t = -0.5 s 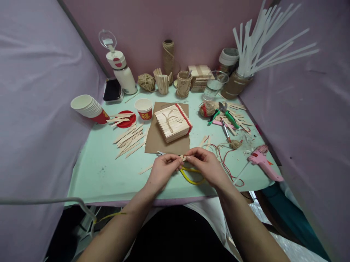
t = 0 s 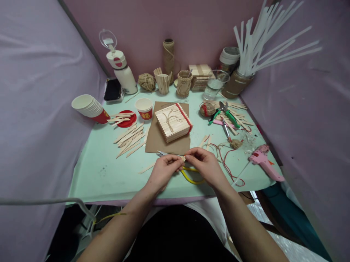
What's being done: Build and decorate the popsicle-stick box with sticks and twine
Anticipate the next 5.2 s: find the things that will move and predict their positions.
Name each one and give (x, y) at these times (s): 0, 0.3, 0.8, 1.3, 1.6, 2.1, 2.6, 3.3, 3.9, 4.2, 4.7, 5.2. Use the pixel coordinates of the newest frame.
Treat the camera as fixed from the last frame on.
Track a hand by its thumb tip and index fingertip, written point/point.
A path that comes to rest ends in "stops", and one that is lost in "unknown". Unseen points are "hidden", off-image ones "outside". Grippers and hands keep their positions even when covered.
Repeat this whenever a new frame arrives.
small cut wooden stick piece: (182, 159) (182, 161) (180, 159) (183, 159) (183, 159) (183, 159) (184, 159) (185, 159) (185, 161) (186, 157) (187, 157) (192, 170)
small leaf-shaped wooden piece: (184, 159) (184, 160) (182, 158) (184, 159) (184, 159) (185, 159) (186, 159) (187, 159) (187, 161) (188, 157) (188, 157) (194, 168)
left hand: (186, 160)/(184, 162) (186, 160)/(185, 164) (182, 157)/(184, 162) (184, 157)/(184, 163) (185, 157)/(184, 163) (185, 157)/(184, 163) (184, 158)/(185, 163) (185, 159)/(186, 165) (186, 159)/(186, 165) (188, 159)/(188, 162) (191, 159)/(189, 163) (193, 173)/(185, 177)
right hand: (186, 156)/(185, 156) (186, 158)/(182, 157) (186, 157)/(182, 155) (186, 156)/(187, 154) (186, 156)/(188, 154) (185, 155)/(188, 153) (186, 155)/(190, 151) (187, 157)/(191, 151) (187, 157)/(191, 151) (189, 155)/(194, 150) (191, 153)/(195, 150) (193, 165)/(192, 165)

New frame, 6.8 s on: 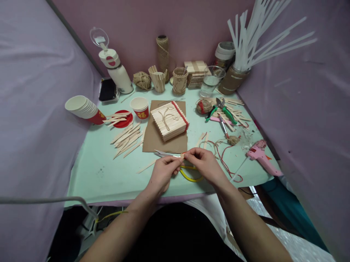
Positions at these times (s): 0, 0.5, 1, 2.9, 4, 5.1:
pink hot glue gun: (261, 157) (261, 157) (261, 157) (261, 157) hidden (214, 164)
small cut wooden stick piece: (181, 159) (181, 157) (182, 159) (179, 149) (180, 149) (176, 151)
small leaf-shaped wooden piece: (183, 156) (183, 155) (184, 156) (181, 146) (183, 147) (178, 148)
left hand: (185, 158)/(184, 162) (184, 158)/(182, 161) (184, 158)/(183, 160) (181, 148)/(177, 149) (180, 147)/(177, 146) (178, 151)/(176, 150)
right hand: (185, 154)/(184, 158) (187, 152)/(185, 157) (184, 154)/(184, 157) (285, 161)/(284, 156) unknown

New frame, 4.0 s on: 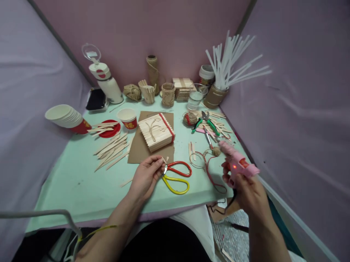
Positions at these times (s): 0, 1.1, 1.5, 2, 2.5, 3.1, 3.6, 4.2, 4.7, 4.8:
pink hot glue gun: hidden (195, 176) (195, 175) (195, 176) (195, 175) (195, 175) (194, 176) (195, 176) (197, 178) (208, 175)
small cut wooden stick piece: (165, 161) (160, 163) (160, 164) (161, 163) (161, 163) (161, 163) (161, 163) (160, 163) (157, 160) (155, 161)
left hand: (163, 159)/(161, 158) (162, 163)/(160, 163) (162, 163)/(160, 163) (163, 163)/(161, 163) (163, 163)/(161, 163) (163, 164)/(161, 163) (164, 164)/(162, 163) (162, 163)/(160, 161) (158, 161)/(156, 160) (155, 159)/(153, 158)

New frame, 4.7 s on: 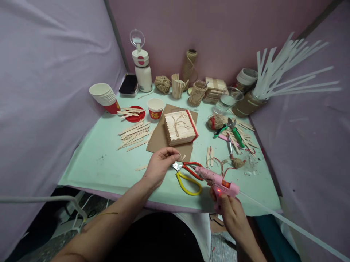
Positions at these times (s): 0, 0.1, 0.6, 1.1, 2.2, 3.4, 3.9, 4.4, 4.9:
pink hot glue gun: (220, 184) (232, 185) (252, 177) (253, 182) stops
small cut wooden stick piece: (180, 154) (177, 154) (171, 152) (167, 155) (174, 160) stops
small leaf-shaped wooden piece: (184, 156) (184, 156) (184, 156) hidden (176, 160) stops
left hand: (181, 155)/(179, 154) (178, 153)/(176, 151) (171, 151)/(168, 149) (168, 154)/(166, 153) (176, 159)/(175, 158) (176, 161)/(175, 159) (176, 160)/(175, 159) (176, 160)/(175, 163) (175, 158)/(174, 158)
right hand: (221, 191)/(215, 201) (231, 191)/(224, 197) (253, 182)/(262, 177) (186, 155)/(185, 157) (178, 158)/(176, 158) stops

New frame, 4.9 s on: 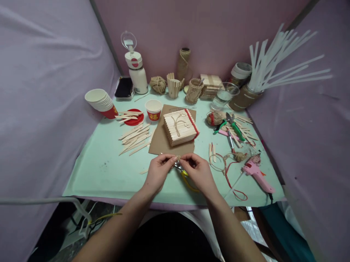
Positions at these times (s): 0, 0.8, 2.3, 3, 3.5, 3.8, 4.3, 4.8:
right hand: (180, 160)/(180, 161) (182, 162)/(181, 166) (180, 164)/(180, 165) (181, 164)/(181, 166) (183, 163)/(187, 156) (183, 162)/(189, 156) stops

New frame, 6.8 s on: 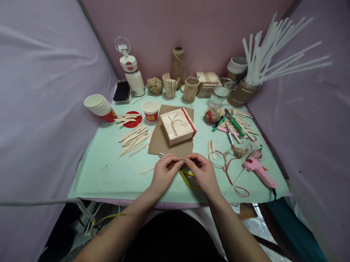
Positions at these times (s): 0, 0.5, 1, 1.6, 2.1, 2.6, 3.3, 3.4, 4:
small cut wooden stick piece: (182, 160) (183, 162) (184, 165) (184, 163) (185, 162) (184, 161) (178, 158) (165, 142) (162, 113)
small leaf-shaped wooden piece: (184, 160) (184, 162) (186, 165) (186, 163) (187, 163) (187, 162) (180, 159) (168, 143) (164, 114)
left hand: (183, 161)/(183, 163) (183, 164)/(184, 164) (185, 167)/(187, 167) (186, 165)/(186, 166) (186, 164)/(185, 164) (185, 161)/(185, 162) (179, 157)/(177, 158) (167, 142)/(165, 144) (162, 112)/(162, 114)
right hand: (185, 158)/(185, 159) (188, 162)/(189, 153) (190, 165)/(190, 154) (189, 163)/(192, 153) (190, 162)/(192, 151) (190, 158)/(194, 151) (196, 159)/(198, 153) (225, 161)/(225, 156) (257, 175)/(261, 173)

